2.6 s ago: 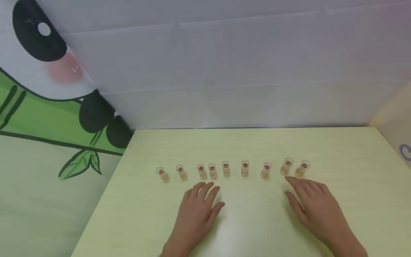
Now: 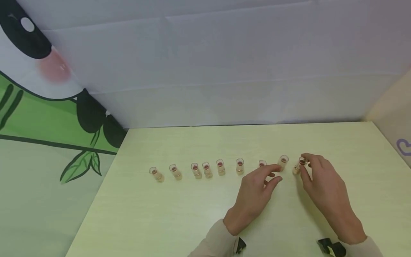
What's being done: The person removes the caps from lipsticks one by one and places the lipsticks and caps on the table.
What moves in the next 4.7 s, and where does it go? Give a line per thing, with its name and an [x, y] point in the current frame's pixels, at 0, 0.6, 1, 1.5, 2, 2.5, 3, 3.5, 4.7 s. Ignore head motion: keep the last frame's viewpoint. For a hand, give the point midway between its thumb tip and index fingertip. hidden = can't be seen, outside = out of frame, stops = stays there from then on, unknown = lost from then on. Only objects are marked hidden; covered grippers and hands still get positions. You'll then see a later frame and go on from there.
gold lipstick: [298, 167] [296, 167] [289, 169] [284, 172] [291, 185] [290, 185] [286, 200] [285, 200] [283, 200]
clear lipstick cap: [301, 162] [299, 162] [291, 165] [286, 168] [295, 182] [294, 182] [292, 199] [291, 199] [293, 201]
left hand: [275, 173] [276, 172] [277, 172] [279, 174] [284, 186] [283, 186] [279, 199] stops
right hand: [294, 162] [292, 162] [284, 165] [279, 168] [286, 181] [284, 185] [279, 200] stops

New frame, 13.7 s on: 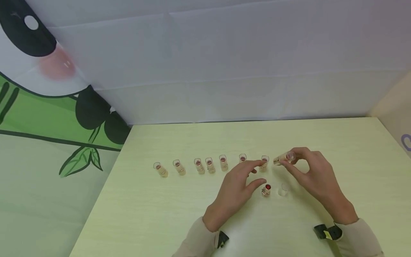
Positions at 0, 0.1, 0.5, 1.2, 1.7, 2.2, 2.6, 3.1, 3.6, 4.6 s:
gold lipstick: [281, 160] [279, 161] [275, 166] [266, 176] [265, 175] [264, 176] [264, 171] [265, 170] [262, 170] [244, 153]
clear lipstick cap: [288, 157] [287, 159] [282, 164] [276, 174] [275, 174] [276, 174] [278, 169] [279, 165] [285, 162] [262, 168]
left hand: [259, 171] [260, 170] [263, 171] [260, 178] [260, 177] [259, 178] [260, 174] [262, 172] [259, 171] [241, 155]
right hand: [278, 161] [276, 162] [273, 168] [265, 177] [264, 176] [265, 176] [267, 170] [271, 169] [273, 162] [253, 171]

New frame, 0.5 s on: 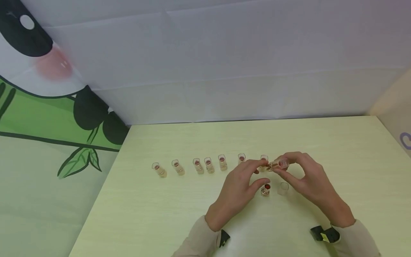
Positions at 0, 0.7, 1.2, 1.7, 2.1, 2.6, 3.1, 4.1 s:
gold lipstick: [274, 166] [265, 176] [264, 175] [263, 175] [263, 171] [264, 169] [261, 170] [243, 152]
clear lipstick cap: [281, 163] [275, 174] [274, 174] [275, 174] [277, 168] [278, 165] [284, 162] [261, 168]
left hand: [262, 171] [259, 178] [259, 177] [258, 178] [259, 174] [261, 172] [258, 171] [240, 155]
right hand: [272, 168] [264, 177] [264, 176] [264, 176] [266, 170] [270, 169] [272, 162] [252, 171]

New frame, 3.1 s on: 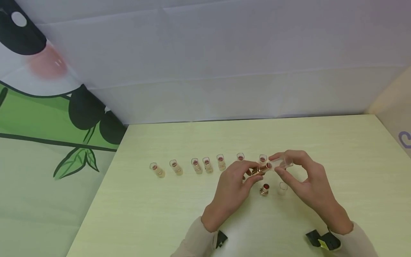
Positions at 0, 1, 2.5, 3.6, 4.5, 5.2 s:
gold lipstick: [259, 171] [241, 154] [240, 155] [229, 163] [223, 184] [226, 183]
clear lipstick cap: [283, 163] [259, 170] [245, 190] [246, 185] stops
left hand: [256, 172] [238, 155] [236, 157] [224, 167] [219, 185] [223, 184]
right hand: [270, 163] [250, 172] [238, 193] [247, 174] [257, 159] [257, 155]

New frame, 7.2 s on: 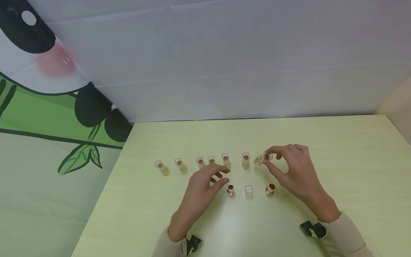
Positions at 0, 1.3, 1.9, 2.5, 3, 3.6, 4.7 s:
gold lipstick: [261, 159] [251, 159] [252, 157] [252, 157] [252, 158] [250, 162] [244, 164]
clear lipstick cap: [267, 156] [259, 159] [261, 155] [261, 155] [260, 156] [259, 159] [259, 156]
left hand: [223, 175] [246, 163] [247, 162] [247, 162] [246, 163] [245, 167] [238, 168]

